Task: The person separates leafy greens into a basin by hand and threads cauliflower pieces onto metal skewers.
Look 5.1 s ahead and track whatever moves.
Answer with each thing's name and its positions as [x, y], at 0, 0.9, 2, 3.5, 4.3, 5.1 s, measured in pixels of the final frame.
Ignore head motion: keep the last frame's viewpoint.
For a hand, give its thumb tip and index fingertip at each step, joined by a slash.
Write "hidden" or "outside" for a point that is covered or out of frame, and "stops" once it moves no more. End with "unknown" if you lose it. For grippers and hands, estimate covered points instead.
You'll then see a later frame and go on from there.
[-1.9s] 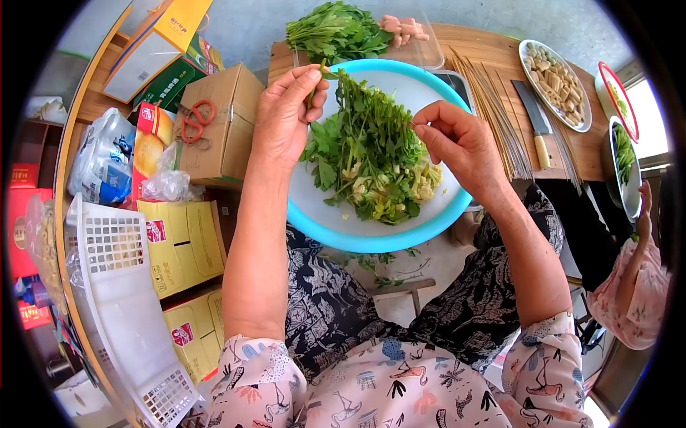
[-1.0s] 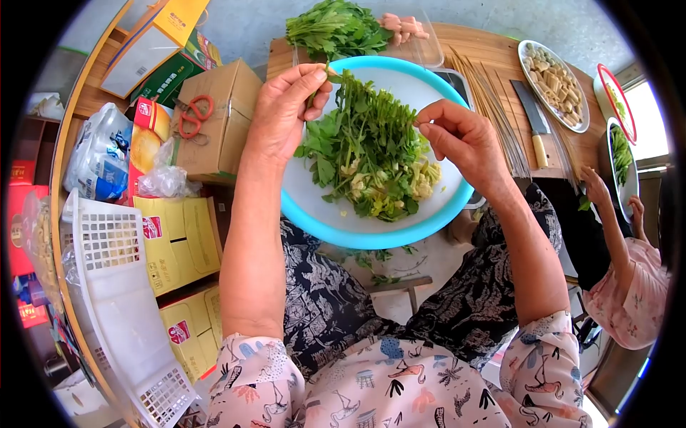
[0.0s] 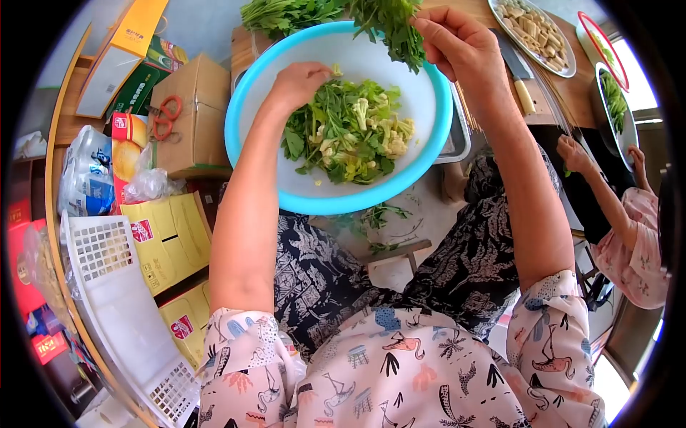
skewer of leafy greens: [390, 24] [372, 39] [355, 35] [307, 79] hidden [305, 83]
leafy green sprig: hidden hidden [261, 82] [253, 86] [253, 88] [252, 93]
left hand: [325, 71]/[327, 68] [292, 77]/[296, 73] [258, 58]/[265, 42] [246, 54]/[255, 48] [248, 56]/[256, 50] [257, 63]/[264, 55]
right hand: [421, 20]/[422, 30] [418, 26]/[411, 30] [401, 38]/[398, 45] [352, 81]/[353, 84] unknown

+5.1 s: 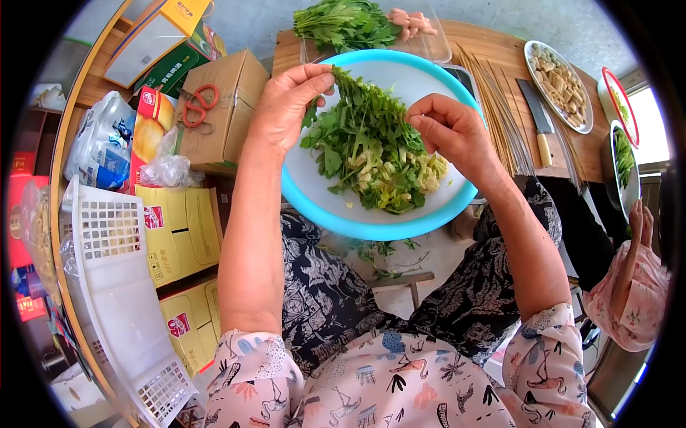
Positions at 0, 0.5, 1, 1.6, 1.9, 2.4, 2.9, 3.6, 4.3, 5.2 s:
skewer of leafy greens: [371, 109] [370, 108] [364, 105] [360, 108] [346, 100] outside outside [334, 12] [344, 19] [344, 19]
leafy green sprig: [314, 105] [331, 107] hidden hidden hidden hidden hidden hidden hidden hidden
left hand: [328, 76]/[332, 70] [347, 78]/[354, 68] [341, 76]/[347, 71] [358, 89]/[360, 74] [338, 80]/[338, 58] [330, 116]/[325, 91] [341, 125]/[338, 103] [337, 128]/[336, 107] [304, 84]/[307, 76] [346, 86]/[345, 79]
right hand: [415, 119]/[413, 123] [420, 112]/[415, 120] [426, 111]/[424, 117] [416, 111]/[413, 118] [426, 121]/[415, 132] [438, 17]/[404, 17] outside [310, 36]/[307, 41] [491, 97]/[488, 102] [519, 140]/[517, 142]

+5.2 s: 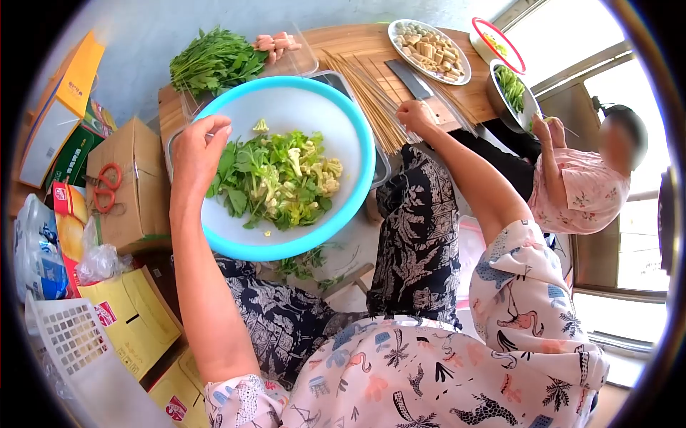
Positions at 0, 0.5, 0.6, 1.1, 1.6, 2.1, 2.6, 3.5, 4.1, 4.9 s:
blue-rimmed plastic basin: [279, 168] [279, 168] [279, 168] [279, 168] [279, 168] [279, 168] [279, 168] [267, 170] [266, 171] [262, 169]
thin metal skewer: hidden hidden hidden [382, 95] [373, 88] [286, 74] [297, 75] [324, 74] [303, 70] [256, 116]
left hand: [228, 129]/[226, 123] [240, 135]/[237, 127] [240, 137]/[238, 127] [241, 139]/[238, 131] [241, 140]/[239, 131] [251, 150]/[250, 140] [268, 188]/[275, 172] [238, 194]/[238, 192] [295, 172]/[289, 167] [212, 116]/[216, 111]
right hand: [399, 116]/[398, 118] [399, 121]/[401, 120] [399, 120]/[401, 118] [400, 116]/[400, 116] [394, 100]/[394, 104] [312, 75]/[296, 76] [314, 67]/[302, 73] [335, 70]/[324, 80] [314, 77]/[304, 88] [284, 120]/[274, 132]

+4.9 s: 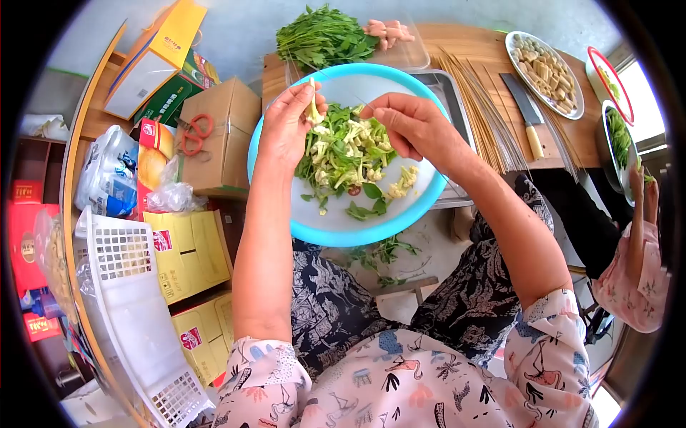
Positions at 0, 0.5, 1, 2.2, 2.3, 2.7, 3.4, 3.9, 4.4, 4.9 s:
thin metal skewer: [352, 101] [339, 110] [342, 110] [349, 113] [349, 114] [349, 114] [346, 116] [346, 117] [345, 113] [366, 83]
cauliflower floret: [314, 107] [297, 107] [301, 105] [310, 111] [310, 112] [310, 111] [310, 114] [312, 115] [352, 119] [374, 95]
left hand: [310, 92]/[315, 87] [292, 90]/[301, 86] [294, 89]/[302, 84] [310, 94]/[317, 92] [311, 94]/[318, 93] [312, 95]/[319, 93] [312, 97]/[320, 96] [319, 100]/[327, 99] [345, 111]/[351, 107] [352, 138]/[355, 138]
right hand: [380, 111]/[369, 122] [377, 130]/[363, 132] [385, 131]/[369, 132] [384, 127]/[373, 129] [384, 127]/[374, 130] [383, 128]/[373, 130] [381, 130]/[369, 133] [380, 131]/[367, 134] [374, 120]/[366, 126] [391, 102]/[382, 107]

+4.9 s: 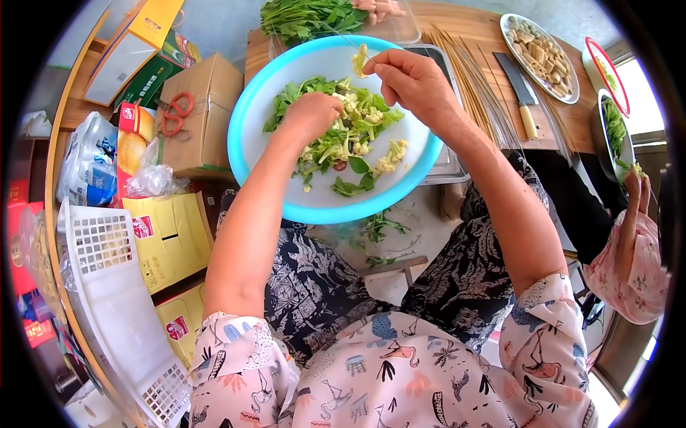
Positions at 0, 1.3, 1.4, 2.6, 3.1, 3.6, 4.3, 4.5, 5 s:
thin metal skewer: [352, 49] [333, 71] [333, 71] [332, 71] [332, 73] [328, 69] [328, 74] [325, 70] [336, 51]
cauliflower floret: [360, 62] [346, 83] [346, 83] [345, 84] [346, 88] [342, 83] [341, 88] [340, 82] [354, 65]
cauliflower floret: hidden [306, 64] [306, 64] [303, 65] [305, 67] [297, 64] [313, 72] [333, 78] [344, 70]
left hand: [337, 111]/[340, 111] [296, 55]/[307, 52] [296, 56]/[307, 52] [293, 56]/[308, 53] [297, 59]/[308, 57] [290, 52]/[302, 49] [312, 70]/[321, 67] [326, 76]/[335, 70] [301, 123]/[305, 119]
right hand: [379, 69]/[369, 75] [368, 87]/[361, 93] [368, 87]/[361, 93] [368, 89]/[361, 94] [366, 91]/[360, 94] [365, 89]/[358, 95] [365, 92]/[358, 99] [357, 86]/[351, 94] [373, 75]/[366, 81]

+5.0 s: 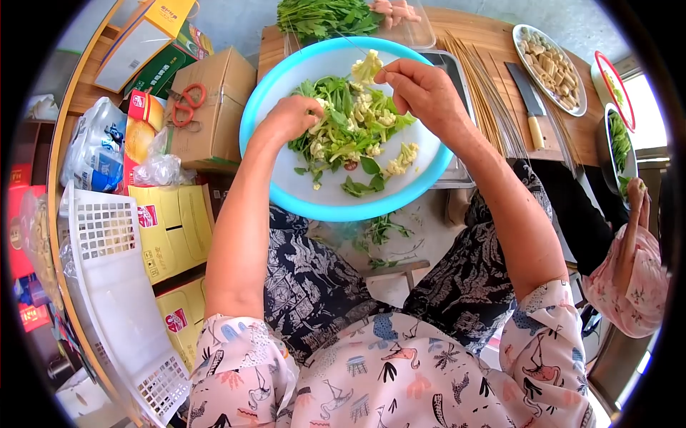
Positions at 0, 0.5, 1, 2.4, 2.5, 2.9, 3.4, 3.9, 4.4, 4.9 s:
thin metal skewer: [355, 51] [355, 52] hidden [336, 63] [337, 63] [335, 71] stops
cauliflower floret: [372, 66] [372, 69] hidden [357, 82] [360, 82] [356, 87] stops
cauliflower floret: [361, 71] [361, 73] hidden [346, 86] [349, 86] [346, 90] [345, 87] stops
cauliflower floret: hidden [321, 114] [326, 109] [297, 47] [296, 45] [306, 47] [318, 58] [309, 59] [312, 59] [314, 56]
left hand: [313, 121]/[317, 117] [317, 110]/[323, 103] [311, 113]/[321, 105] [291, 55]/[288, 50] [292, 56]/[288, 48] [301, 56]/[298, 45] [309, 61]/[307, 49] stops

